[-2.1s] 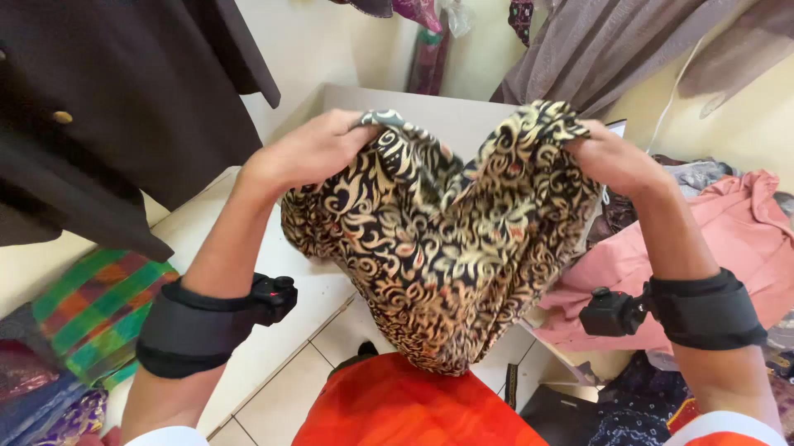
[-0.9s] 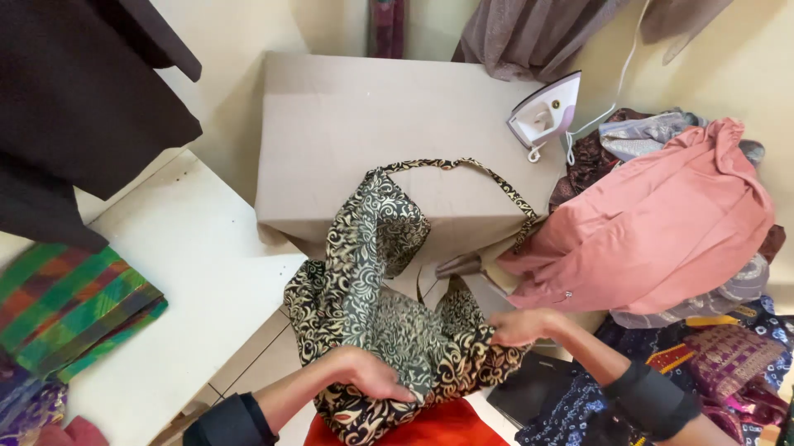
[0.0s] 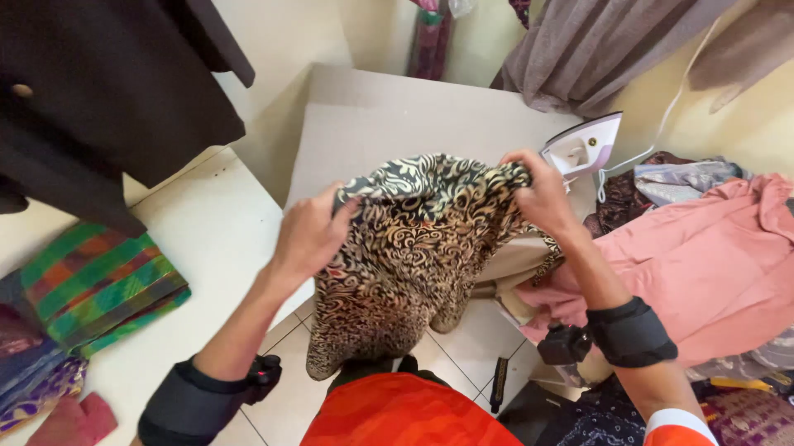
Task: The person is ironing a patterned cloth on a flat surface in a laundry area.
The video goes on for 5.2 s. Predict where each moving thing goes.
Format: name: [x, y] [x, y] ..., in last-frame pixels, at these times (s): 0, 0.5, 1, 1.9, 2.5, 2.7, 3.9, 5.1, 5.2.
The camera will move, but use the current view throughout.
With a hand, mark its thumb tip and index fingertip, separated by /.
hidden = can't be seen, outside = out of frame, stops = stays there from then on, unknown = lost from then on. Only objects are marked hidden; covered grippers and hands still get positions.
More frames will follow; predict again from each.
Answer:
black and cream patterned cloth: [409, 248] [389, 224] [406, 233] [434, 198] [442, 136] [442, 140] [430, 160] [401, 154] [402, 153]
left hand: [356, 198]/[354, 194] [327, 164]/[321, 158] [397, 175]/[393, 173] [296, 136]/[314, 118] [327, 42]/[337, 42] [338, 47]/[334, 38] [349, 130]/[346, 110] [255, 139]/[255, 151] [263, 133]/[266, 151]
right hand: [523, 186]/[507, 164] [502, 215]/[491, 199] [504, 280]/[491, 265] [607, 168]/[615, 168] [570, 50]/[564, 60] [555, 40]/[555, 44] [428, 101]/[427, 90] [355, 172]/[343, 157] [356, 172]/[344, 157]

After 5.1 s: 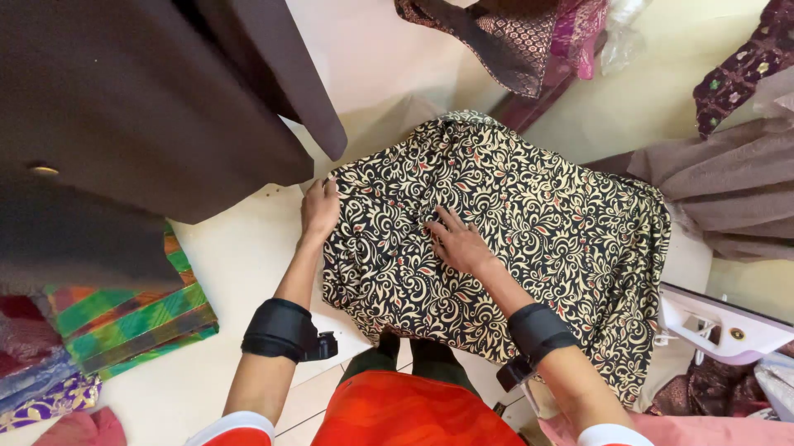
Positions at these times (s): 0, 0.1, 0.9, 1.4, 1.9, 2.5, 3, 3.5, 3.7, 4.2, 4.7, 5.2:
black and cream patterned cloth: [496, 248] [498, 248] [535, 246] [529, 250] [505, 246] [472, 218] [459, 225] [475, 233] [475, 242] [476, 254] [477, 260] [484, 261]
left hand: [335, 180]/[331, 188] [346, 180]/[344, 192] [451, 265]/[437, 256] [423, 270]/[412, 258] [373, 220]/[374, 228] [303, 212]/[313, 217] [258, 189]/[247, 188] [416, 137]/[399, 117] [421, 141]/[403, 119] [403, 122]/[397, 120] [424, 123]/[415, 117] [497, 259]/[508, 232]
right hand: [434, 247]/[427, 223] [436, 247]/[428, 224] [450, 221]/[412, 194] [476, 236]/[460, 217] [463, 149]/[458, 139] [405, 82]/[415, 78] [418, 94]/[428, 71] [416, 118]/[424, 95] [420, 116]/[429, 89] [494, 111]/[496, 99] [512, 128]/[522, 115] [559, 240]/[582, 222]

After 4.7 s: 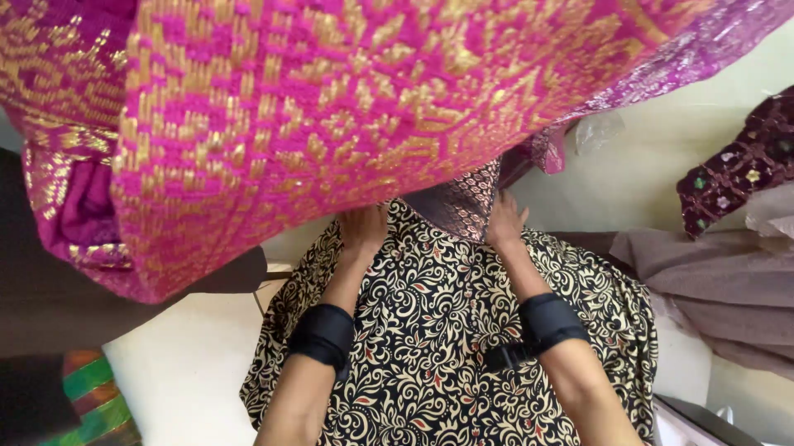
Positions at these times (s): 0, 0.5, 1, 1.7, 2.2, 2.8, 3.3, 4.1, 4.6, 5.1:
black and cream patterned cloth: [447, 341] [453, 347] [453, 347] [430, 333] [432, 333] [421, 329] [416, 334] [424, 349] [411, 343] [427, 354]
white and purple iron: [701, 425] [701, 425] [701, 425] outside outside outside outside outside outside outside
left hand: [383, 205]/[374, 196] [463, 372]/[475, 341] [599, 423]/[599, 409] [633, 360]/[635, 353] [655, 369]/[671, 361] outside outside [644, 366]/[654, 356] [626, 326]/[630, 320] [572, 314]/[579, 299]
right hand: [483, 204]/[494, 187] [532, 348]/[557, 327] outside outside outside outside outside outside outside outside

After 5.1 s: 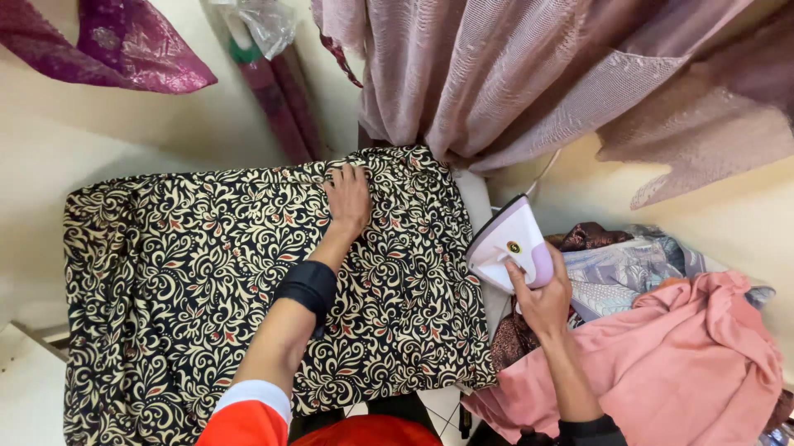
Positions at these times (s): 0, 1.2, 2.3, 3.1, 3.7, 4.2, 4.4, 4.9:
black and cream patterned cloth: [273, 291] [264, 277] [286, 296] stops
white and purple iron: [510, 248] [481, 273] [457, 299] [458, 290] [452, 213] [471, 335] [475, 321] [483, 345]
left hand: [359, 185]/[355, 167] [426, 172]/[439, 151] [382, 300]/[358, 256] [396, 271]/[410, 235] [390, 271]/[407, 242] [383, 279]/[407, 243] [388, 283]/[410, 246] [425, 345]/[431, 307]
right hand: [510, 262]/[536, 242] [485, 275]/[500, 263] [456, 286]/[460, 254] [456, 271]/[461, 241] [451, 189]/[454, 159] [472, 322]/[477, 291] [477, 304]/[484, 274] [486, 328]/[494, 297]

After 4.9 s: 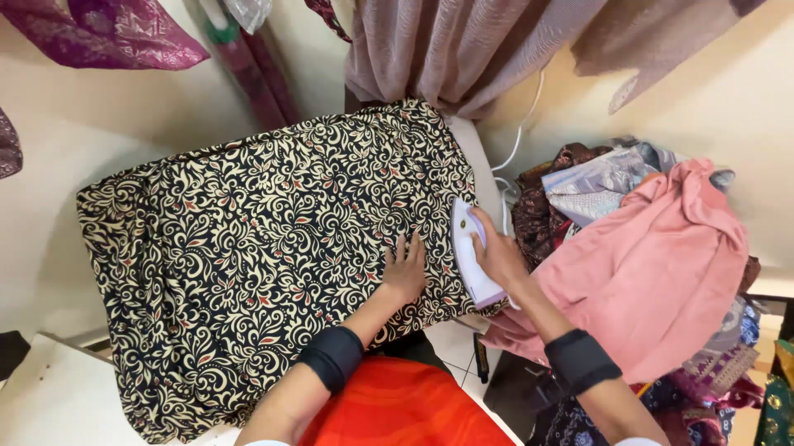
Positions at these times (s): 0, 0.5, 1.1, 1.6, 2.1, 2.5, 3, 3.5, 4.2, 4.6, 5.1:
white and purple iron: [474, 253] [465, 247] [468, 285] [435, 249] [428, 264] [406, 231] [399, 185] [382, 187] [362, 169] [354, 169] [356, 202]
left hand: [423, 275]/[422, 239] [409, 302]/[400, 255] [399, 308]/[384, 257] [381, 314]/[366, 249] [378, 309]/[355, 245] [372, 305]/[350, 240] [352, 244]/[338, 192] [347, 249]/[335, 198] [346, 247]/[334, 195] [345, 244]/[322, 198] [313, 248]/[293, 202]
right hand: [473, 237]/[475, 208] [463, 231]/[466, 204] [467, 272]/[468, 243] [439, 230]/[436, 197] [421, 249]/[423, 222] [397, 209]/[399, 181] [389, 163]/[388, 135] [373, 167]/[370, 141] [349, 148]/[345, 120] [340, 147]/[338, 120] [345, 182]/[343, 154]

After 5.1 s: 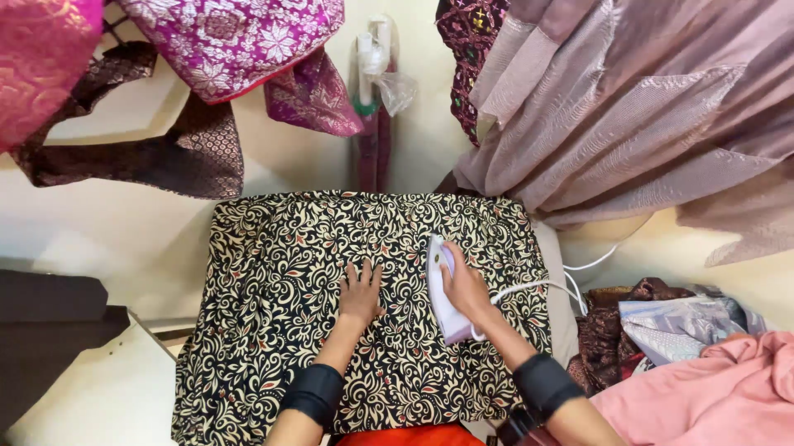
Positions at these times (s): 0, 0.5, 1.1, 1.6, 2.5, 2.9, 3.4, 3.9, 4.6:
white and purple iron: [447, 289] [442, 244] [433, 314] [421, 250] [410, 250] [408, 317] [408, 279] [414, 318] [428, 362]
left hand: [384, 313]/[378, 265] [371, 316]/[374, 267] [372, 318]/[372, 268] [369, 318]/[371, 269] [369, 323]/[370, 273] [369, 320]/[364, 269] [370, 321]/[364, 268] [369, 320]/[363, 268] [371, 332]/[379, 305]
right hand: [442, 268]/[447, 243] [437, 218]/[445, 194] [430, 294]/[436, 268] [416, 229]/[422, 205] [407, 226]/[413, 202] [406, 296]/[411, 269] [405, 257]/[411, 231] [410, 298]/[416, 273] [423, 341]/[426, 314]

